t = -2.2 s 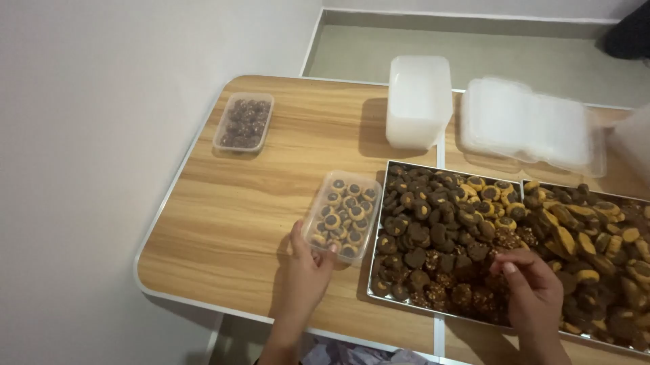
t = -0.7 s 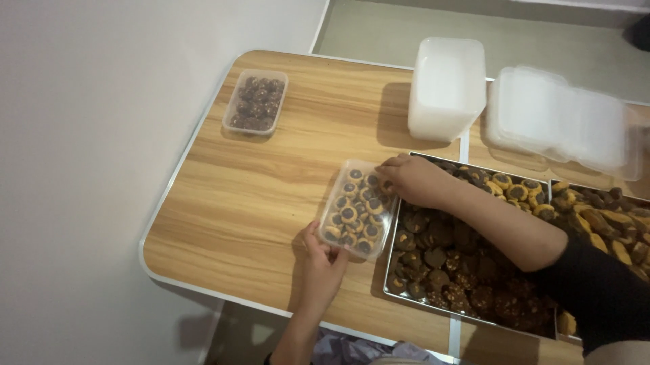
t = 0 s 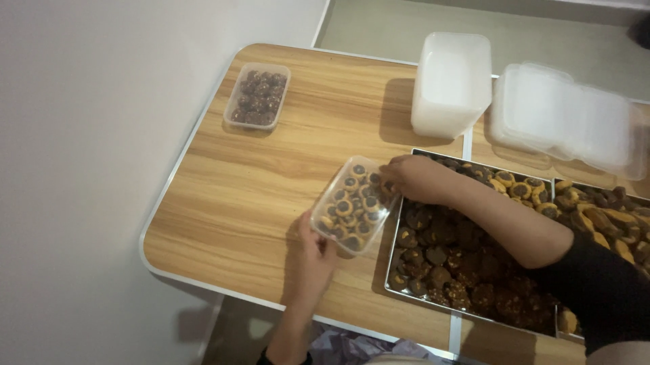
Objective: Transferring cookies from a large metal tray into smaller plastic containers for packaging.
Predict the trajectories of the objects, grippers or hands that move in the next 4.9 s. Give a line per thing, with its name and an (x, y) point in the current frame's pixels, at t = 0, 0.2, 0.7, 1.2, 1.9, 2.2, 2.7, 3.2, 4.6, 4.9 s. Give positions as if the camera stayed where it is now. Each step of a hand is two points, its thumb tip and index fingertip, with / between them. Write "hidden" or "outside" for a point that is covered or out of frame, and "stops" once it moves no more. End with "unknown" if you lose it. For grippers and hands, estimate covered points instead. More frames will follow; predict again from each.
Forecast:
lidded plastic container of yellow chocolate-topped cookies: (354, 205) (340, 204) (346, 202) (345, 203) (346, 205) (346, 206) (344, 203) (341, 203) (475, 217) (464, 205)
left hand: (334, 240)/(310, 210) (310, 230)/(287, 200) (333, 239)/(302, 198) (339, 247)/(300, 195) (341, 249)/(303, 196) (339, 249)/(304, 197) (336, 241)/(289, 196) (328, 239)/(296, 221) (425, 210)/(423, 174) (413, 208)/(406, 171)
right hand: (394, 185)/(388, 183) (393, 209)/(383, 185) (387, 202)/(374, 174) (398, 207)/(362, 171) (400, 208)/(357, 167) (400, 210)/(357, 167) (391, 205)/(357, 163) (374, 188)/(383, 186) (549, 204)/(549, 174) (524, 230)/(519, 199)

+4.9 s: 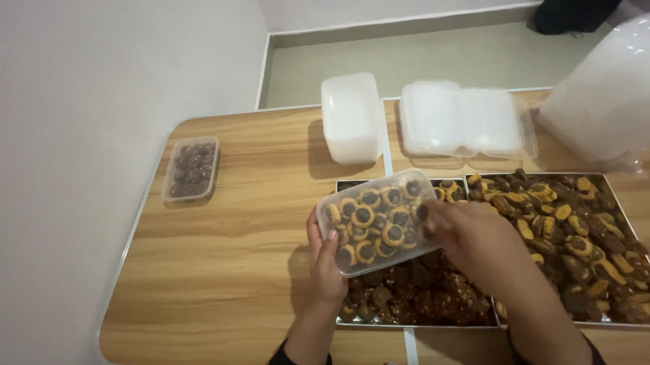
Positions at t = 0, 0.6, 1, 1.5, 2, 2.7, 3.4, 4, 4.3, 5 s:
lidded plastic container of yellow chocolate-topped cookies: (381, 222) (380, 223) (383, 229) (368, 221) (379, 220) (402, 231) (369, 201) (367, 206) (368, 208) (379, 211)
left hand: (339, 236)/(328, 203) (337, 239)/(325, 206) (341, 242)/(331, 208) (325, 237)/(313, 204) (334, 238)/(312, 200) (352, 233)/(345, 201) (369, 243)/(339, 204) (351, 225)/(322, 191) (360, 229)/(323, 192) (378, 238)/(336, 194)
right hand: (433, 232)/(424, 204) (416, 260)/(403, 211) (401, 245)/(422, 185) (393, 292)/(376, 224) (424, 204)/(414, 178) (441, 194)/(420, 190) (398, 221)/(392, 177) (398, 228)/(392, 173) (396, 228)/(391, 179) (369, 238)/(406, 174)

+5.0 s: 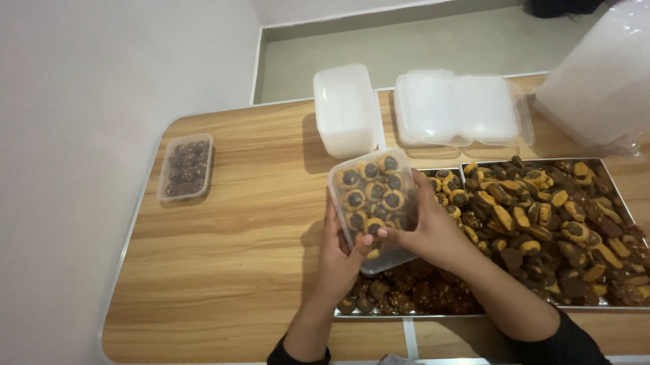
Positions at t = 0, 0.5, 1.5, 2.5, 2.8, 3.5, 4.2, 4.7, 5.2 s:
lidded plastic container of yellow chocolate-topped cookies: (377, 208) (383, 216) (381, 215) (362, 206) (362, 207) (306, 196) (263, 201) (256, 194) (252, 195)
left hand: (376, 235)/(333, 191) (376, 242)/(336, 197) (371, 239)/(336, 195) (349, 227)/(320, 189) (349, 229)/(320, 189) (284, 215)/(267, 191) (246, 210)/(241, 193) (239, 214)/(214, 192) (279, 217)/(274, 203)
right hand: (367, 236)/(403, 170) (408, 196)/(405, 183) (407, 195)/(402, 191) (535, 154)/(445, 172) (550, 180)/(456, 200) (571, 168)/(483, 146) (487, 182)/(432, 176) (476, 188)/(431, 177) (486, 191)/(440, 177)

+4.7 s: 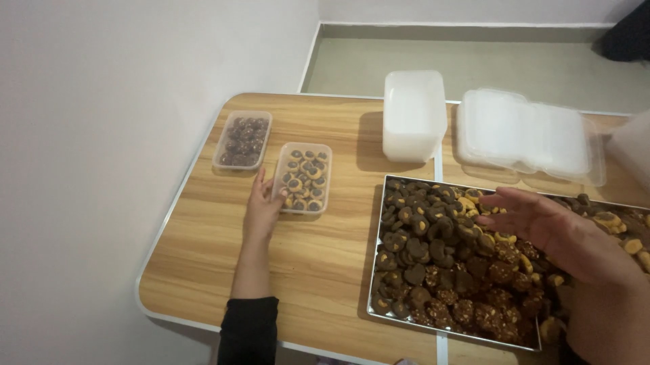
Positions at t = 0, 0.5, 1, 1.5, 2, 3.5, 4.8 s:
lidded plastic container of yellow chocolate-topped cookies: (303, 178) (303, 178) (291, 156) (293, 145) stops
clear plastic container without lid: (414, 103) (414, 103) (414, 103) (414, 103) (414, 103) (426, 98) (399, 76)
left hand: (283, 195)/(261, 169) (323, 205)/(320, 191) (314, 181)/(310, 162) (315, 168)/(313, 151) (315, 170)/(311, 151) (405, 131)/(412, 124) (382, 124)/(384, 118)
right hand: (551, 211)/(497, 193) (563, 217)/(507, 194) (571, 223)/(520, 199) (563, 225)/(514, 198) (559, 225)/(518, 196) (509, 259)/(504, 244) (507, 261)/(503, 246)

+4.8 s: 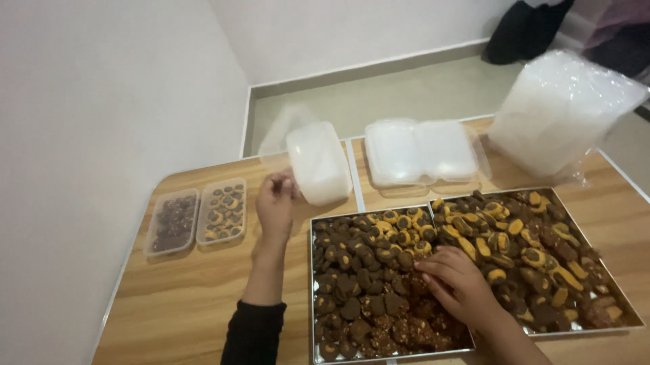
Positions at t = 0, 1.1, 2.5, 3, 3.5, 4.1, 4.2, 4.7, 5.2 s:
clear plastic container without lid: (289, 140) (272, 293) (280, 310) stops
left hand: (288, 182)/(289, 177) (262, 344)/(265, 342) (366, 322)/(359, 283) (375, 289)/(373, 261) (368, 288)/(366, 257) (364, 284)/(364, 265) (364, 284)/(365, 270) (369, 291)/(363, 272) (370, 284)/(360, 279)
right hand: (425, 279)/(418, 267) (434, 274)/(427, 261) (428, 273)/(421, 261) (417, 280)/(411, 271) (407, 270)/(398, 258) (402, 269)/(398, 253) (403, 266)/(400, 252) stops

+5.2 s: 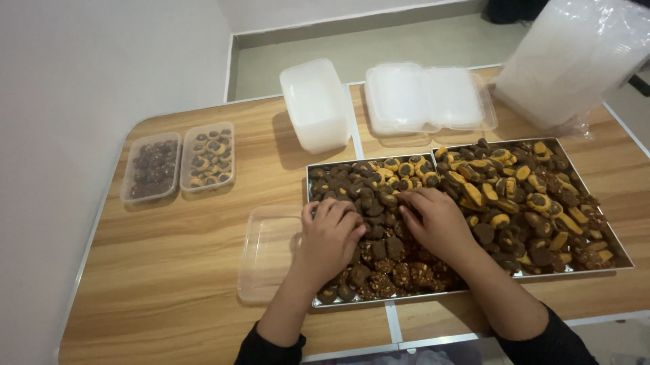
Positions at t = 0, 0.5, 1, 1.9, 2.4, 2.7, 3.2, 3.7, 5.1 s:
left hand: (369, 227)/(358, 223) (361, 224)/(356, 218) (364, 224)/(362, 220) (362, 224)/(360, 222) (361, 224)/(359, 222) (360, 224)/(358, 221) (345, 219)/(347, 198) (343, 221)/(347, 196) (285, 222)/(288, 213)
right hand: (402, 209)/(399, 195) (404, 211)/(399, 199) (410, 211)/(403, 198) (432, 194)/(442, 186) (441, 189)/(448, 176) (426, 192)/(423, 173) (395, 230)/(389, 208) stops

